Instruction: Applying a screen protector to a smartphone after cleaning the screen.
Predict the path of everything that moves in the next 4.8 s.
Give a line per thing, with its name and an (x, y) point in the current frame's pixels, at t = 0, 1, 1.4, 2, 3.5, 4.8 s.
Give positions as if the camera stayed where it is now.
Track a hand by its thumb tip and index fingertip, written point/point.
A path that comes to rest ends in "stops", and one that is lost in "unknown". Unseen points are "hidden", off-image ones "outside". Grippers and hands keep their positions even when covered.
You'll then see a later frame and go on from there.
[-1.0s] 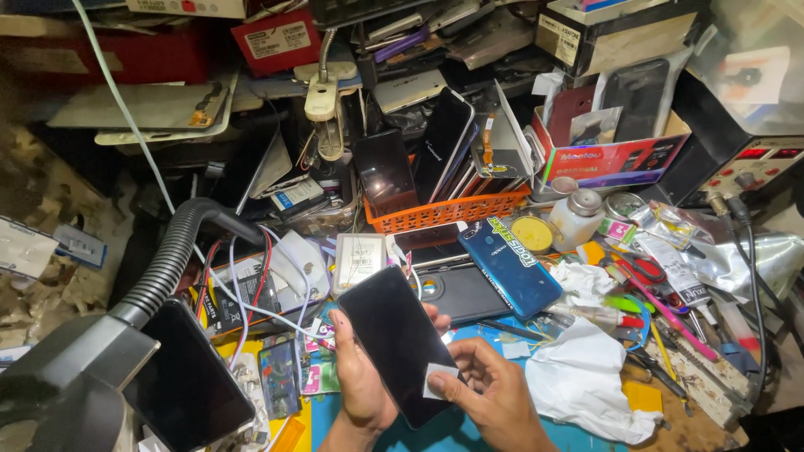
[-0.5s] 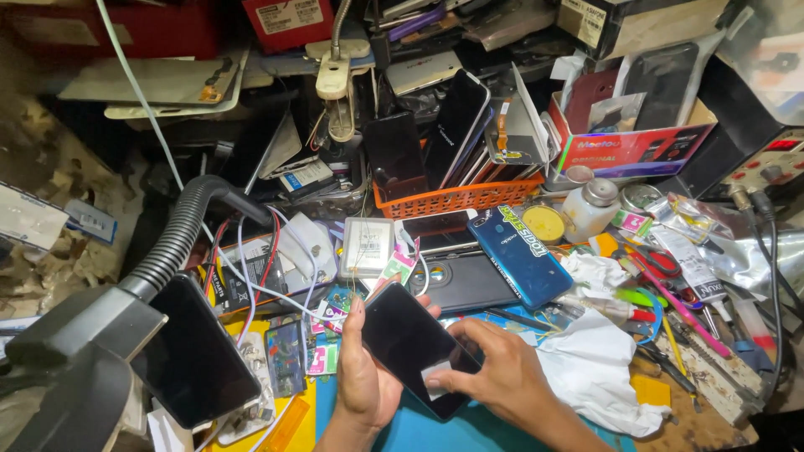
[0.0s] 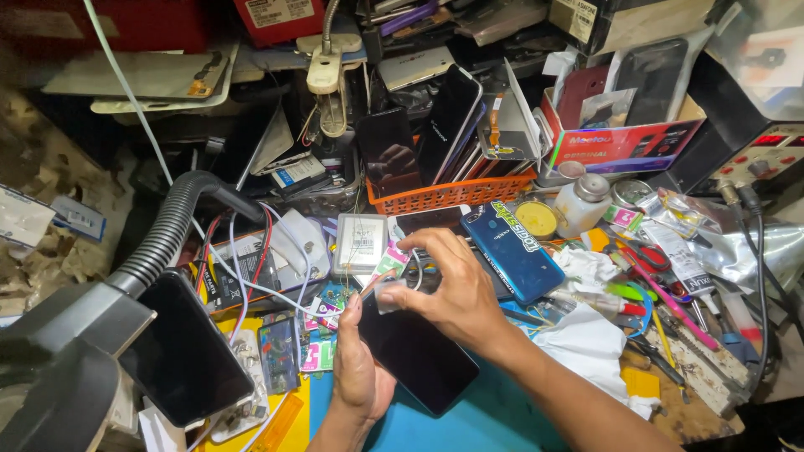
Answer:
black-screened smartphone: (413, 350) (409, 340) (414, 341) (401, 335) (415, 347) (409, 334)
small white cleaning wipe: (391, 296) (400, 344) (414, 267) (435, 344) (387, 290) (393, 291)
left hand: (353, 296)/(396, 278) (336, 289)/(393, 266) (343, 286)/(406, 274) (341, 281)/(396, 268) (339, 286)/(393, 258) (341, 274)/(392, 252)
right hand: (386, 300)/(403, 251) (388, 351)/(399, 253) (411, 251)/(412, 248) (442, 365)/(433, 346) (387, 284)/(399, 287) (390, 304)/(393, 208)

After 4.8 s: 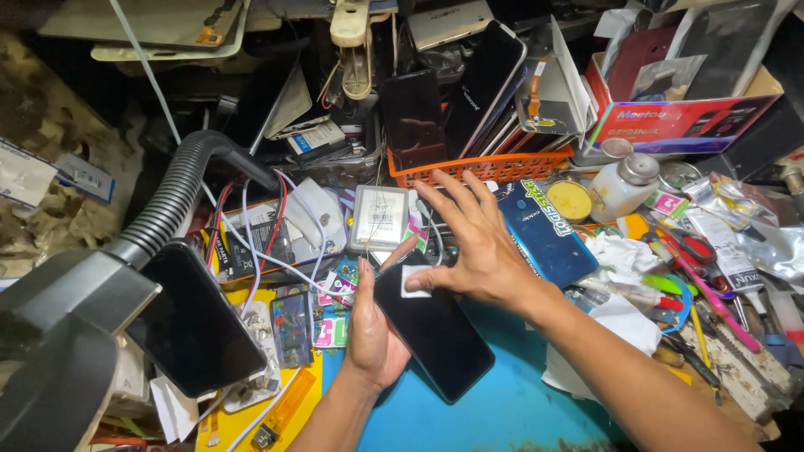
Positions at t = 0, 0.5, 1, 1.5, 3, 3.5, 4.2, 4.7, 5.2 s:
black-screened smartphone: (431, 326) (428, 323) (431, 325) (424, 318) (410, 291) (412, 298) (421, 307) (435, 313) (438, 318)
small white cleaning wipe: (416, 280) (474, 352) (468, 331) (498, 352) (516, 332) (486, 345) (490, 348) (458, 320) (483, 297)
left hand: (361, 259)/(416, 237) (362, 258)/(415, 236) (362, 259)/(412, 236) (345, 257)/(397, 231) (320, 237)/(370, 208) (322, 242)/(376, 211) (338, 247)/(397, 220) (351, 258)/(418, 230) (351, 254)/(417, 229)
right hand: (412, 293)/(419, 189) (462, 358)/(447, 248) (459, 339)/(454, 248) (509, 346)/(500, 312) (527, 335)/(522, 339) (501, 341)/(496, 346) (500, 341)/(495, 341) (460, 322)/(462, 304) (494, 296)/(481, 293)

